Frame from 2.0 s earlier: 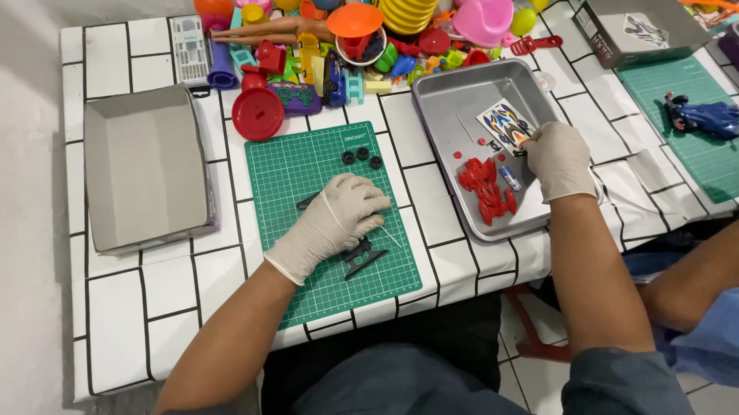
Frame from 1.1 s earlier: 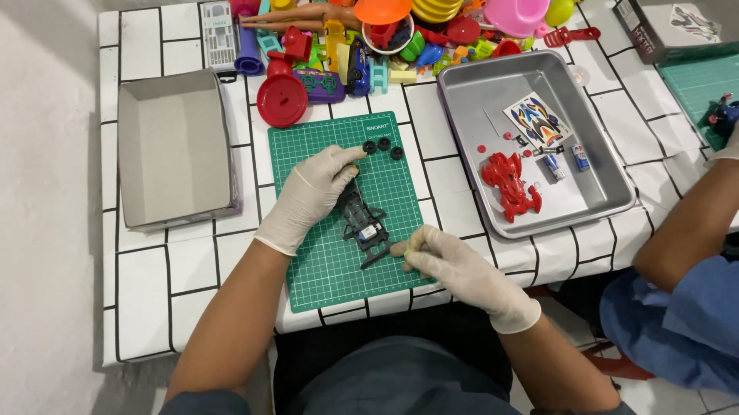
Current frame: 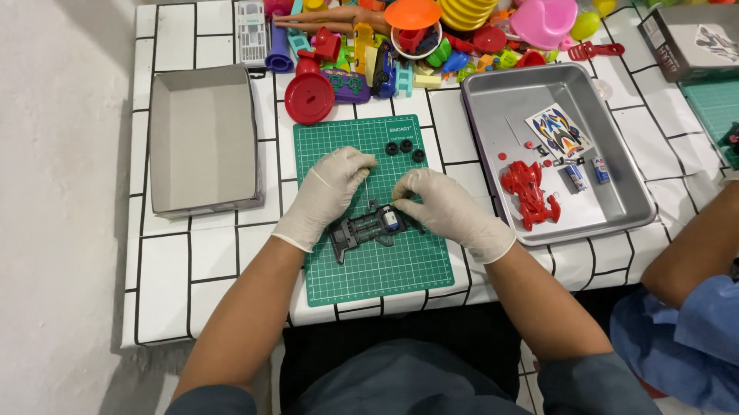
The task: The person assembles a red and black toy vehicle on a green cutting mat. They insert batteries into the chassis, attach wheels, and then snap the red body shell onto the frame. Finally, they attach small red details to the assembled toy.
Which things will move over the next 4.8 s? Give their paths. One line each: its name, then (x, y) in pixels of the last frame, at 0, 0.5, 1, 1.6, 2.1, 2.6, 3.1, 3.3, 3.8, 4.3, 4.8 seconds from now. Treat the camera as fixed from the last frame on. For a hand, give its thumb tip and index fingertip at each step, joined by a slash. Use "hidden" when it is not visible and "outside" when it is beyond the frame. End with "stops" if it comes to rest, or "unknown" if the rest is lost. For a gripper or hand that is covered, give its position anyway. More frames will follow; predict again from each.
black toy car chassis: (367, 227) (367, 227) (367, 227) (367, 227) (367, 227) (367, 227) (384, 224) stops
metal axle with black wheel: (367, 191) (366, 194) (366, 195) (366, 194) (366, 191) (416, 207) (436, 240) (425, 247) (427, 243) (422, 242) (415, 234)
left hand: (367, 172)/(377, 165) (367, 173)/(377, 168) (366, 175)/(377, 168) (366, 174)/(378, 167) (365, 171)/(376, 162) (411, 203)/(411, 173) (395, 248)/(392, 193) (396, 251)/(391, 198) stops
right hand: (396, 206)/(397, 199) (397, 204)/(399, 203) (395, 202)/(397, 203) (392, 200)/(394, 201) (396, 199)/(393, 198) (409, 222)/(415, 188) (442, 258)/(452, 235) (431, 265)/(443, 246) (431, 263)/(443, 248) (424, 259)/(433, 242) (415, 248)/(424, 234)

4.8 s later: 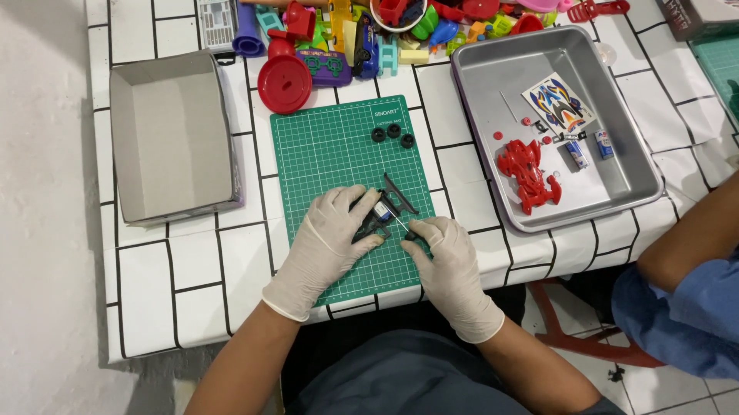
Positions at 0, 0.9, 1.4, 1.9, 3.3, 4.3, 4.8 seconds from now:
black toy car chassis: (375, 216) (376, 215) (373, 213) (368, 225) (387, 238) (387, 235) (401, 221)
metal axle with black wheel: (404, 227) (401, 223) (411, 219) (407, 213) (410, 216) (405, 204) hidden
left hand: (385, 242)/(377, 192) (383, 239)/(379, 191) (393, 237)/(370, 178) (361, 196)/(364, 185) (375, 220)/(366, 203) (373, 226)/(360, 194) (335, 215)/(368, 192)
right hand: (405, 242)/(413, 226) (399, 238)/(410, 224) (402, 229)/(416, 206) (400, 222)/(411, 203) (412, 225)/(417, 200) (410, 211)/(418, 190) (398, 214)/(403, 167)

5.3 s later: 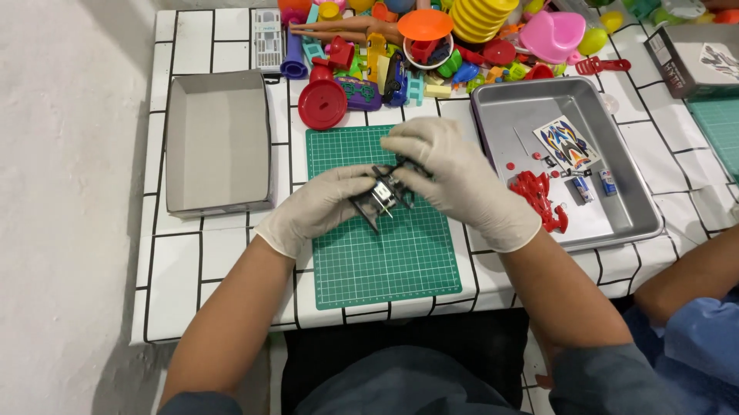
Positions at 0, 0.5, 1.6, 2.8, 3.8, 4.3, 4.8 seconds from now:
black toy car chassis: (389, 190) (368, 142) (352, 129) (360, 132) (362, 136) (362, 137) (364, 131)
small black wheel: (428, 160) (428, 158) (395, 154) (391, 158) (390, 163) (389, 165) (393, 157)
left hand: (375, 180)/(392, 173) (363, 158)/(364, 138) (363, 145)/(348, 117) (377, 156)/(337, 107) (377, 159)/(338, 110) (374, 161)/(336, 111) (382, 158)/(352, 111)
right hand: (397, 169)/(380, 142) (424, 167)/(427, 154) (395, 164)/(394, 145) (393, 168)/(389, 153) (390, 175)/(390, 158) (387, 177)/(388, 160) (393, 162)/(391, 144)

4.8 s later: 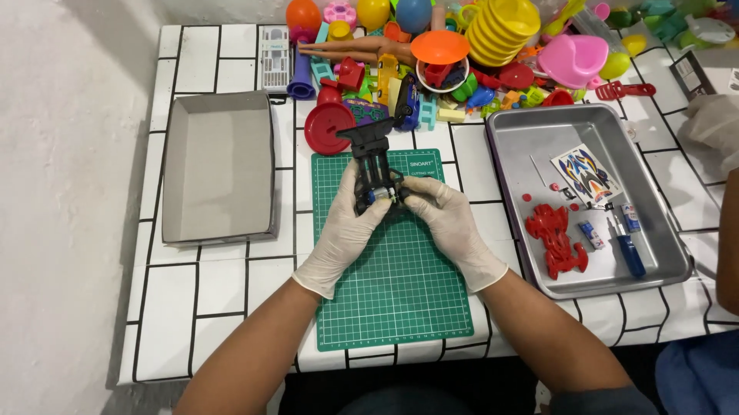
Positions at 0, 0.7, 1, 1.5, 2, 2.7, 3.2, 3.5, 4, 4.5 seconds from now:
black toy car chassis: (373, 167) (368, 173) (369, 175) (374, 177) (376, 177) (373, 178) (373, 183) (377, 186) (382, 193) (379, 187)
small black wheel: (403, 196) (404, 199) (405, 199) (406, 201) (405, 205) (401, 204) (397, 209) (402, 214) (405, 223) hidden
blue and white battery: (590, 235) (590, 235) (590, 235) (590, 235) (590, 235) (590, 235) (587, 228) (592, 218) (420, 218) (375, 189)
left hand: (392, 197)/(361, 146) (382, 195)/(373, 166) (384, 197)/(375, 166) (388, 198)/(378, 166) (387, 200)/(379, 168) (381, 195)/(371, 164) (357, 184)/(370, 172) (359, 184)/(384, 172) (368, 195)/(387, 171) (365, 195)/(369, 166)
right hand: (402, 198)/(402, 179) (417, 185)/(406, 184) (417, 195)/(413, 169) (415, 199)/(410, 177) (413, 201)/(412, 172) (457, 210)/(458, 199) (591, 233)/(602, 228) (591, 230)/(598, 231) (416, 218)/(421, 197) (388, 201)/(377, 186)

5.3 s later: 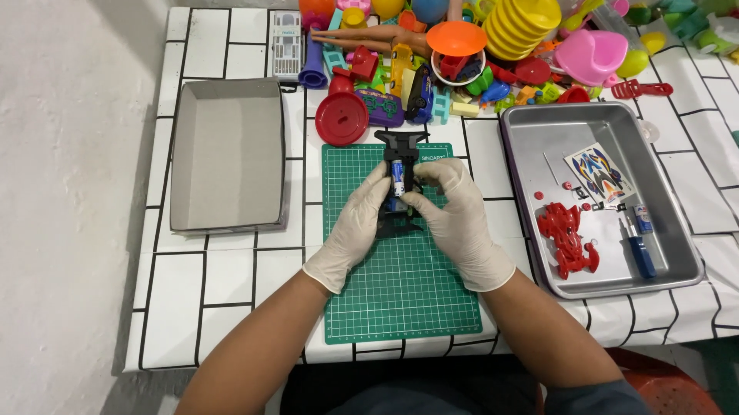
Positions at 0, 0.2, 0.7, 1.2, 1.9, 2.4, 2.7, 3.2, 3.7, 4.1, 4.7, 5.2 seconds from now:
black toy car chassis: (401, 182) (403, 181) (403, 181) (407, 185) (418, 215) (409, 202) stops
small black wheel: hidden hidden hidden hidden (438, 245) (434, 230) (430, 226) (429, 228) (434, 230) (431, 230) (429, 224) hidden
blue and white battery: (397, 178) (398, 177) (398, 177) (402, 179) (416, 209) (407, 197) stops
blue and white battery: (643, 219) (643, 219) (643, 219) (643, 219) (643, 219) (643, 219) (643, 219) (643, 213) (635, 174) (466, 185) (421, 194) (416, 199)
left hand: (382, 183)/(384, 156) (385, 184)/(387, 158) (387, 185)/(390, 157) (405, 186)/(402, 156) (426, 218)/(418, 202) (414, 204)/(408, 188) (410, 201)/(401, 185) (408, 202)/(401, 185) (409, 202)/(410, 191) (418, 206)/(412, 185) stops
right hand: (403, 194)/(416, 167) (397, 197)/(423, 158) (396, 194)/(421, 163) (392, 199)/(409, 167) (448, 209)/(458, 172) (440, 244)/(434, 222) (471, 253)/(470, 247) (641, 217)/(646, 219) (625, 181)/(632, 177) (456, 186)/(464, 158) (410, 192)/(424, 176) (415, 194)/(420, 180)

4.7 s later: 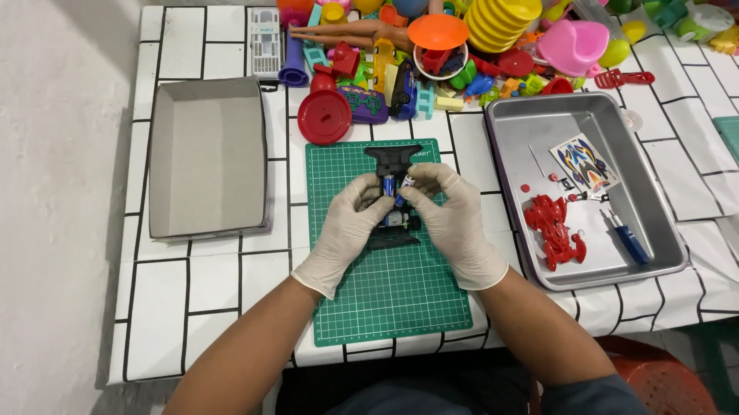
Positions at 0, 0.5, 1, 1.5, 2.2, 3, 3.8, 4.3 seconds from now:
blue and white battery: (404, 191) (399, 196) (403, 194) (404, 196) (404, 201) (404, 200) (407, 195) (438, 186)
right hand: (394, 189)/(407, 172) (399, 191)/(403, 177) (401, 193)/(409, 180) (400, 195)/(412, 177) (406, 189)/(408, 184) (405, 189)/(406, 183) (399, 196)/(410, 181) (439, 183)/(417, 165)

